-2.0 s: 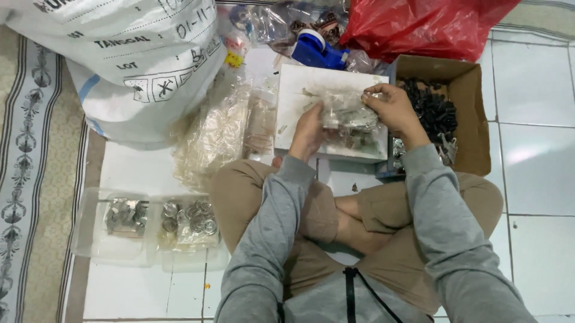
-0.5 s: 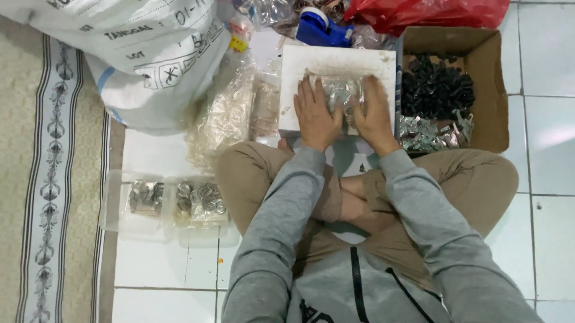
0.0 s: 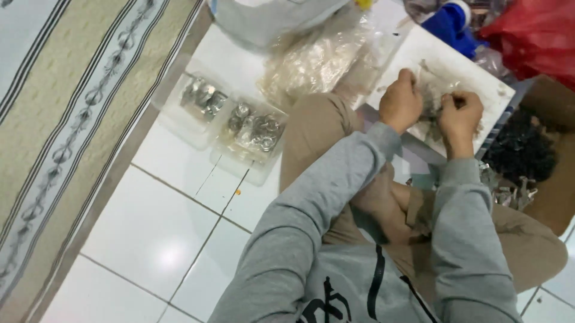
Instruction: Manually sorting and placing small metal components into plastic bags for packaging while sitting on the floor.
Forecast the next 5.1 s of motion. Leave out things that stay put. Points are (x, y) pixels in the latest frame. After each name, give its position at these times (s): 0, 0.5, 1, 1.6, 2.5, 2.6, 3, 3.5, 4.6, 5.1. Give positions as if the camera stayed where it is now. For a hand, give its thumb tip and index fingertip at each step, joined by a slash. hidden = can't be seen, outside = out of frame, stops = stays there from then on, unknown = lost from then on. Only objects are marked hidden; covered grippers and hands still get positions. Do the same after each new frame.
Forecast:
clear plastic bag of metal parts: (431, 95) (270, 108) (236, 125) (265, 125) stops
bunch of flat silver metal plates: hidden hidden hidden hidden hidden hidden hidden hidden (447, 130) (421, 107)
left hand: (413, 93)/(411, 82) (255, 124)/(231, 97) (245, 155)/(230, 131) (282, 120)/(277, 106) (472, 195)/(472, 195) (474, 198)/(467, 200) (470, 202)/(471, 204) (477, 204)/(482, 203) (454, 130)/(458, 131) (424, 94)/(420, 96)
right hand: (448, 99)/(452, 97) (292, 89)/(294, 84) (257, 135)/(238, 118) (373, 144)/(367, 134) (486, 221)/(497, 216) (482, 220)/(495, 213) (481, 219)/(485, 212) (474, 215)/(476, 211) (464, 126)/(470, 123) (453, 105)/(452, 95)

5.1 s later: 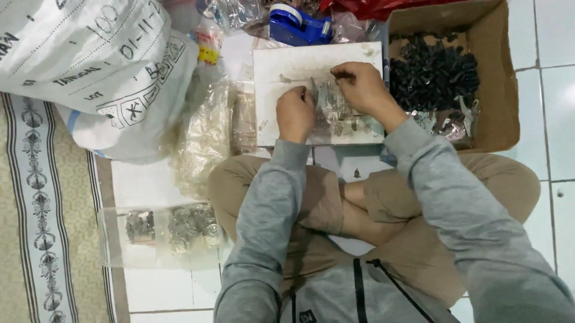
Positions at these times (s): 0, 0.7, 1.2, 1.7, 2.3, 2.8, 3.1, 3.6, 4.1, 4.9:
few flat silver metal plates: hidden hidden hidden (488, 120) (405, 90) (338, 101) stops
left hand: (306, 95)/(308, 97) (455, 123)/(464, 117) (464, 118)/(473, 119) (477, 101)/(479, 97) (399, 93)/(401, 91) (326, 92)/(318, 93) (401, 106)/(406, 94) (456, 136)/(456, 137) (463, 140)/(464, 139) (459, 137)/(455, 141)
right hand: (340, 83)/(334, 73) (495, 131)/(498, 131) (491, 125)/(488, 133) (497, 127)/(502, 129) (408, 102)/(403, 103) (359, 98)/(360, 102) (481, 112)/(488, 101) (484, 150)/(489, 130) (480, 154)/(475, 141) (476, 149)/(476, 143)

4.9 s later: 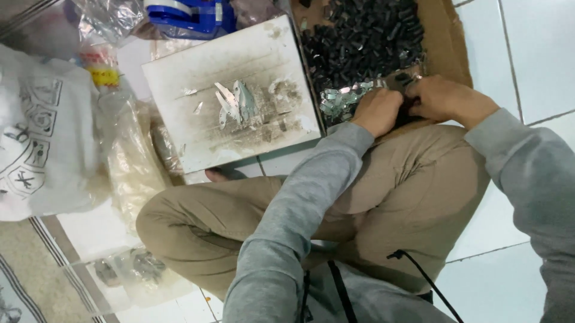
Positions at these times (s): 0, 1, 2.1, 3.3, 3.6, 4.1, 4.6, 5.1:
flat silver metal plate: hidden (410, 95) (244, 104) (256, 91) stops
left hand: (395, 105)/(392, 109) (395, 93)/(400, 88) (235, 116)/(207, 96) (392, 103)/(391, 106) (396, 101)/(387, 109) (379, 106)/(383, 103) (392, 100)/(389, 101) (394, 84)/(395, 77)
right hand: (416, 112)/(416, 104) (423, 97)/(418, 91) (262, 111)/(254, 103) (415, 113)/(413, 104) (410, 112)/(412, 105) (413, 102)/(414, 99) (408, 109)/(404, 92) (421, 98)/(421, 89)

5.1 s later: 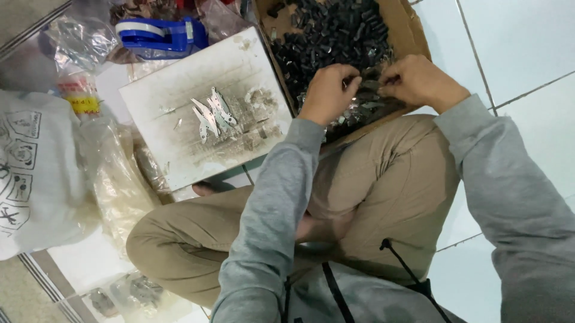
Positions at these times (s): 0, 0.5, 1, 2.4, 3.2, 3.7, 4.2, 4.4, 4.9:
small clear plastic bag: hidden hidden hidden hidden hidden hidden hidden (112, 162) (105, 121)
bunch of flat silver metal plates: (211, 116) (211, 116) (211, 116) (211, 116) (211, 116) (206, 133) (200, 154) stops
flat silver metal plate: (376, 83) (289, 93) (215, 113) (225, 106) hidden hidden hidden hidden hidden
left hand: (355, 83)/(356, 76) (201, 138)/(176, 119) (222, 131)/(183, 119) (349, 88)/(353, 80) (224, 133)/(189, 119) (214, 118)/(191, 106) (129, 167)/(126, 171) (120, 176)/(120, 171) (110, 173)/(126, 152)
right hand: (386, 92)/(385, 84) (299, 105)/(302, 104) (235, 115)/(227, 107) (392, 90)/(390, 85) (222, 126)/(208, 100) (225, 151)/(220, 111) (226, 149)/(224, 117) (225, 147)/(225, 117) (240, 129)/(232, 107)

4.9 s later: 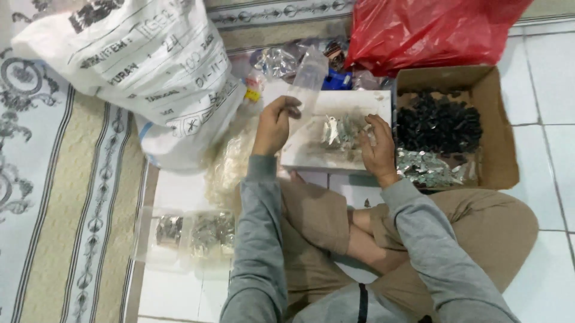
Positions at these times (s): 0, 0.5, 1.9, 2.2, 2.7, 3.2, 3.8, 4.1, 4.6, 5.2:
small clear plastic bag: (307, 83) (344, 136) (331, 129) (334, 153) (339, 134) (337, 135) (340, 143) (336, 133) (315, 102) (305, 101)
bunch of flat silver metal plates: (340, 131) (340, 131) (340, 131) (340, 131) (340, 131) (340, 131) (340, 131) (340, 131) (340, 131) (326, 117)
left hand: (284, 112)/(301, 105) (316, 133)/(325, 125) (317, 154)/(318, 147) (324, 154)/(326, 151) (339, 162)/(319, 131) (328, 155)/(327, 150) (339, 160)/(330, 140) (325, 161)/(317, 143) (306, 108)/(308, 108) (300, 117)/(300, 114)
right hand: (363, 131)/(365, 117) (366, 138)/(359, 126) (339, 156)/(333, 153) (348, 156)/(344, 155) (347, 163)/(352, 138) (350, 152)/(347, 147) (346, 168)/(351, 133) (356, 148)/(358, 137) (343, 122)/(353, 97) (317, 127)/(341, 115)

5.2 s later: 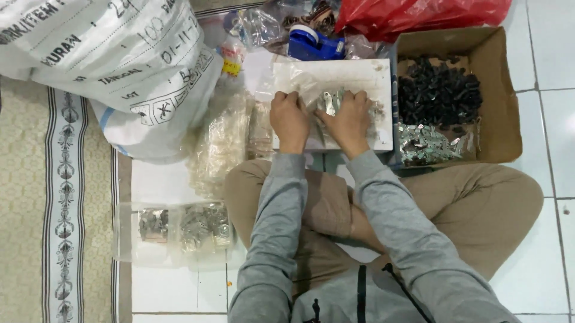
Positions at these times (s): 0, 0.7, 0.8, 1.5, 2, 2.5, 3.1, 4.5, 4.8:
small clear plastic bag: (304, 83) (304, 86) (306, 87) (307, 86) (305, 85) (309, 87) (315, 91) (317, 93) (323, 96)
bunch of flat silver metal plates: (331, 102) (327, 103) (328, 103) (329, 107) (331, 107) (330, 107) (335, 119) (325, 106) (328, 107)
left hand: (298, 102)/(298, 98) (303, 104)/(302, 100) (304, 104)/(303, 100) (306, 103)/(303, 101) (304, 102)/(302, 97) (310, 102)/(313, 93) (312, 101)/(314, 91) (293, 84)/(292, 71) (300, 89)/(299, 76)
right hand: (319, 113)/(345, 98) (326, 114)/(339, 101) (328, 113)/(338, 101) (335, 110)/(342, 102) (344, 106)/(351, 103) (331, 116)/(338, 116) (331, 120)/(337, 118) (318, 144)/(311, 134) (318, 142)/(320, 136)

